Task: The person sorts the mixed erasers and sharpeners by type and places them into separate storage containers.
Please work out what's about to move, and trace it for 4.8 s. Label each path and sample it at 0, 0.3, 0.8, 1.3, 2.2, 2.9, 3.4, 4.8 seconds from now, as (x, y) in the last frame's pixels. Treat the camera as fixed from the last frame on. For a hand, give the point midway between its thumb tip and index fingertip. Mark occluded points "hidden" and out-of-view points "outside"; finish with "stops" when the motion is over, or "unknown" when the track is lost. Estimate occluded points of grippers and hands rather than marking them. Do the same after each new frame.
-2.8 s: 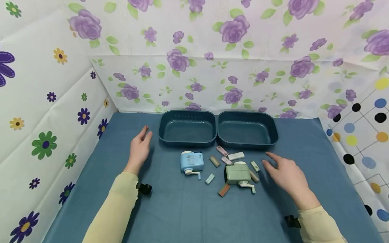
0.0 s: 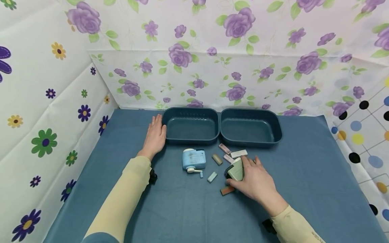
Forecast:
green pencil sharpener: (236, 171) (235, 171) (234, 171) (236, 171) (230, 157) (208, 138) (193, 127) (187, 124)
right hand: (232, 166) (232, 166) (231, 166) (232, 166) (224, 155) (203, 137) (187, 126) (183, 123)

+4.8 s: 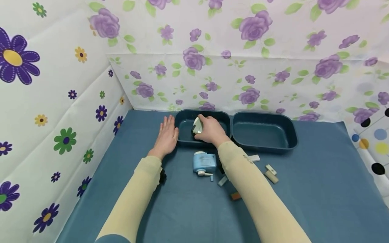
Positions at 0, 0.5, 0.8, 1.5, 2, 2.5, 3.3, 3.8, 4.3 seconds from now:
green pencil sharpener: (198, 126) (190, 128) (187, 128) stops
right hand: (194, 125) (187, 127) (184, 127) (181, 128) (180, 128) unknown

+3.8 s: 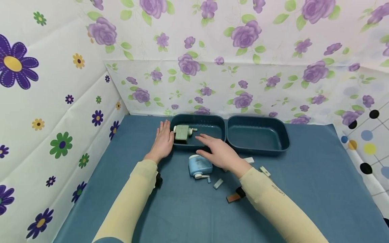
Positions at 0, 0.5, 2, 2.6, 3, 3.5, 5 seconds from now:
right hand: (194, 144) (198, 161) (192, 164) stops

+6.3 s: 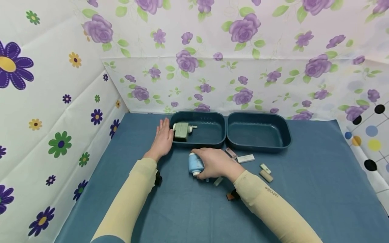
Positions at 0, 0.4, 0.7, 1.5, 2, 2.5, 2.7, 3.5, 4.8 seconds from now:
blue pencil sharpener: (196, 163) (196, 160) (198, 157) (200, 142) (204, 126) (204, 126) (202, 125) (202, 129) (202, 129)
right hand: (192, 162) (191, 158) (191, 156) (194, 140) (200, 123) (201, 124) (199, 123) (200, 127) (200, 128)

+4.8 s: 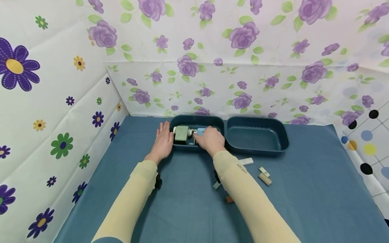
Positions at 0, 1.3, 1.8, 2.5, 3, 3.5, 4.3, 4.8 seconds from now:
right hand: (200, 131) (201, 130) (204, 127) (210, 126) (210, 133) (213, 137) (239, 139) (278, 129)

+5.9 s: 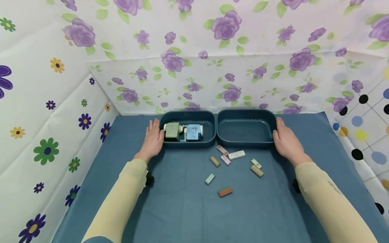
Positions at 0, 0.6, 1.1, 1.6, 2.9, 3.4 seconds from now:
left hand: (160, 125) (159, 120) (183, 139) (199, 158) (227, 191) (225, 188)

